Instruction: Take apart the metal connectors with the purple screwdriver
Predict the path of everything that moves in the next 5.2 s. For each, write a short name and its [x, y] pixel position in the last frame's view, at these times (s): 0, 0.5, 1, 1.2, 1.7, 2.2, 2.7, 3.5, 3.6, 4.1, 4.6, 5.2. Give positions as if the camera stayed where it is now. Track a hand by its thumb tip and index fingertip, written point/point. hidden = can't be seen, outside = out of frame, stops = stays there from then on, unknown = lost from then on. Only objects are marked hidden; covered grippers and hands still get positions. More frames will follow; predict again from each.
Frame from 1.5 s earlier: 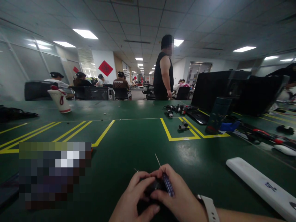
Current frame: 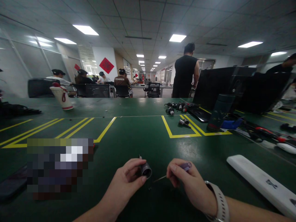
purple screwdriver: [175, 171] [177, 172] [176, 174] [176, 175] [171, 178] [171, 176] [172, 176] [172, 176] [172, 177] [176, 177] [179, 174] [178, 177]
cylindrical metal connector: [145, 170] [148, 178] [147, 175] [145, 167] [145, 166] [145, 167] [149, 172] [150, 174] [151, 175] [152, 177] stops
left hand: [145, 177]/[148, 163] [142, 184]/[157, 175] [142, 181]/[155, 171] [141, 175]/[150, 165] [144, 175]/[147, 162] [145, 175]/[145, 161] [150, 178]/[150, 164] [152, 180]/[153, 166] [152, 181]/[153, 166] [155, 183]/[155, 169] [154, 183]/[154, 168] [154, 184]/[155, 171]
right hand: [168, 164]/[168, 179] [167, 164]/[169, 180] [166, 165]/[169, 182] [166, 165]/[168, 182] [162, 173]/[163, 187] [162, 169]/[164, 184] [163, 169]/[165, 184] [163, 169]/[165, 184] [162, 170]/[165, 185] [168, 180]/[166, 182] [173, 176]/[171, 177] [172, 179]/[170, 181]

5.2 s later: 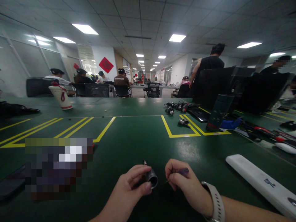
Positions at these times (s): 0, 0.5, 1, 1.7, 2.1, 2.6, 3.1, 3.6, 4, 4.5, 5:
purple screwdriver: [177, 176] [176, 170] [176, 188] [166, 205] [163, 207] [161, 205] [163, 208] [172, 173] [171, 177] [173, 176] [171, 172]
cylindrical metal connector: [151, 178] [148, 172] [146, 174] [145, 176] [145, 176] [145, 177] [145, 178] [142, 174] [142, 174] [143, 174] [141, 171]
left hand: [153, 184]/[154, 171] [149, 176]/[150, 163] [148, 178]/[148, 166] [147, 180]/[147, 170] [146, 180]/[147, 170] [148, 177]/[148, 169] [147, 180]/[147, 171] [146, 175]/[146, 165] [145, 175]/[146, 165] [145, 176]/[146, 165] [144, 172]/[145, 160]
right hand: [171, 179]/[169, 180] [172, 169]/[171, 170] [171, 189]/[170, 196] [165, 200]/[160, 211] [162, 202]/[163, 220] [160, 205]/outside [163, 201]/[162, 220] [167, 173]/[168, 181] [166, 176]/[167, 184] [168, 175]/[169, 182] [168, 169]/[168, 173]

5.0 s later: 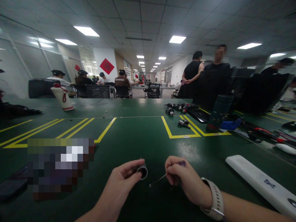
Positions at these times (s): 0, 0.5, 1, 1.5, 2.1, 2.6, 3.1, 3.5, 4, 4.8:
purple screwdriver: [171, 171] [165, 196] [159, 200] [157, 201] [157, 201] [157, 201] [157, 201] [157, 203] [157, 203] [189, 164]
cylindrical metal connector: [142, 171] [143, 172] [142, 175] [142, 175] [142, 175] [143, 176] [143, 177] [143, 177] [143, 177] [143, 172]
left hand: [144, 171]/[145, 160] [146, 173]/[147, 161] [146, 173]/[146, 165] [146, 173]/[147, 166] [145, 173]/[147, 166] [147, 174]/[147, 166] [146, 175]/[147, 167] [145, 175]/[147, 167] [146, 176]/[147, 168] [144, 171]/[146, 162]
right hand: [168, 169]/[168, 173] [165, 196]/[159, 204] [158, 203]/[160, 216] [156, 201]/[158, 214] [157, 206]/[158, 217] [155, 204]/[156, 214] [156, 206]/[158, 217] [157, 207]/[158, 218] [157, 208]/[157, 219] [184, 169]/[186, 174]

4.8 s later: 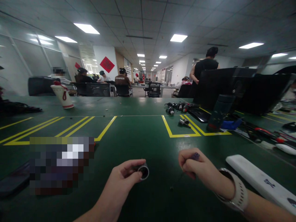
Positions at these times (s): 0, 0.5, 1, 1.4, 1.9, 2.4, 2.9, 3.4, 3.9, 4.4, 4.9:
purple screwdriver: [190, 163] [184, 167] [183, 170] [183, 169] [179, 165] [179, 185] [172, 202] [170, 209] [169, 212] [171, 156] [188, 120]
cylindrical metal connector: [143, 171] [145, 172] [145, 173] [146, 171] [145, 160] [148, 170] [144, 178] [143, 180] [144, 180] [151, 163] [169, 131]
left hand: [144, 170]/[146, 161] [146, 171]/[148, 162] [146, 172]/[149, 162] [148, 174]/[149, 163] [146, 172]/[147, 161] [151, 176]/[151, 163] [148, 175]/[152, 165] [146, 176]/[152, 167] [147, 178]/[153, 168] [151, 165]/[154, 155] [172, 133]/[170, 126]
right hand: [184, 168]/[186, 173] [180, 171]/[182, 177] [179, 173]/[180, 178] [179, 171]/[180, 176] [178, 163]/[179, 166] [176, 188]/[172, 195] [172, 203]/[164, 212] [171, 208]/[163, 221] [169, 206]/[161, 218] [169, 161]/[162, 159] [186, 121]/[186, 119]

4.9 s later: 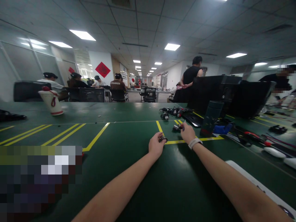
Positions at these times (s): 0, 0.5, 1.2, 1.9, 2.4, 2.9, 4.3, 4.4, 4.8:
purple screwdriver: [181, 126] [177, 124] [178, 131] [162, 177] [165, 183] [158, 192] outside outside [160, 195]
cylindrical metal connector: [162, 139] [173, 132] [167, 131] [157, 128] stops
cylindrical metal connector: [177, 129] [175, 127] [170, 134] [132, 188] [127, 183] [129, 184] [130, 193] [130, 193] [128, 186]
left hand: [166, 140]/[164, 133] [177, 138]/[173, 128] [166, 146]/[162, 131] [134, 206]/[145, 196] [123, 188]/[138, 188] [132, 195]/[136, 173] [137, 190]/[139, 179] [136, 188]/[139, 178] [131, 185]/[134, 173]
right hand: [180, 127]/[180, 125] [174, 126]/[175, 124] [170, 132]/[172, 131] [156, 179]/[153, 178] [156, 180]/[155, 190] [147, 193]/[149, 203] outside outside [150, 194]/[151, 207]

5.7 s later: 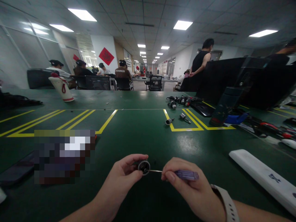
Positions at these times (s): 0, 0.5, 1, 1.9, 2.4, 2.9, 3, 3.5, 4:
purple screwdriver: [175, 174] [171, 195] [170, 196] [180, 176] [174, 153] [175, 154] [176, 153] [189, 185] [178, 200]
cylindrical metal connector: [144, 167] [143, 170] [143, 170] [142, 169] [148, 160] [150, 161] [149, 160] [154, 167] [154, 170]
left hand: [147, 170]/[149, 158] [147, 170]/[149, 161] [146, 170]/[149, 162] [146, 167]/[149, 161] [151, 157]/[152, 152] [152, 159]/[153, 152] [151, 161]/[153, 150] [157, 171]/[157, 153] [156, 170]/[161, 159]
right hand: [168, 173]/[164, 181] [162, 194]/[154, 194] [161, 195]/[153, 194] [169, 173]/[166, 180] [171, 148]/[168, 154] [168, 149]/[166, 156] [172, 147]/[169, 153] [178, 183]/[170, 187] [172, 194]/[164, 196]

